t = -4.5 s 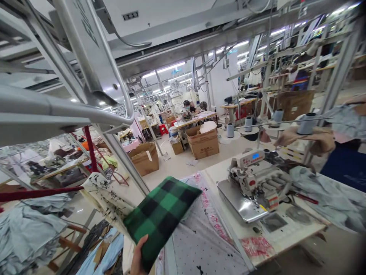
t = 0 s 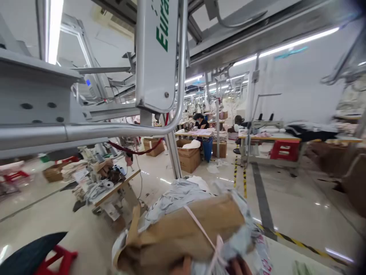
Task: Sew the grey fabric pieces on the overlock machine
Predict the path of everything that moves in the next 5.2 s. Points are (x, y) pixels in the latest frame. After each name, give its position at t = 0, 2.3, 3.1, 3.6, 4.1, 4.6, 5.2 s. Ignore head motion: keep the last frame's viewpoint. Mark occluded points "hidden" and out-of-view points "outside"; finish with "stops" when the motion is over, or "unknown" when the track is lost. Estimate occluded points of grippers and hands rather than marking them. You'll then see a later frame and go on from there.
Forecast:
grey fabric bundle with brown paper: (189, 228) hidden outside (58, 184) (86, 163) (94, 167) (93, 166)
pink fabric tie strip: (213, 246) hidden hidden hidden (90, 160) (99, 162) (94, 162)

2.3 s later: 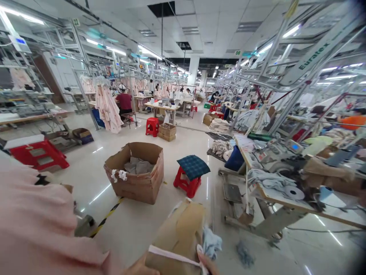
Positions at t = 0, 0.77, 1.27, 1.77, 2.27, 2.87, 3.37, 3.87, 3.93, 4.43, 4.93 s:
grey fabric bundle with brown paper: hidden (214, 141) (242, 132) (260, 125) (258, 133) stops
pink fabric tie strip: hidden hidden hidden (265, 125) (267, 131) (264, 129) (266, 132) (272, 131) (271, 132) (267, 132) (267, 131)

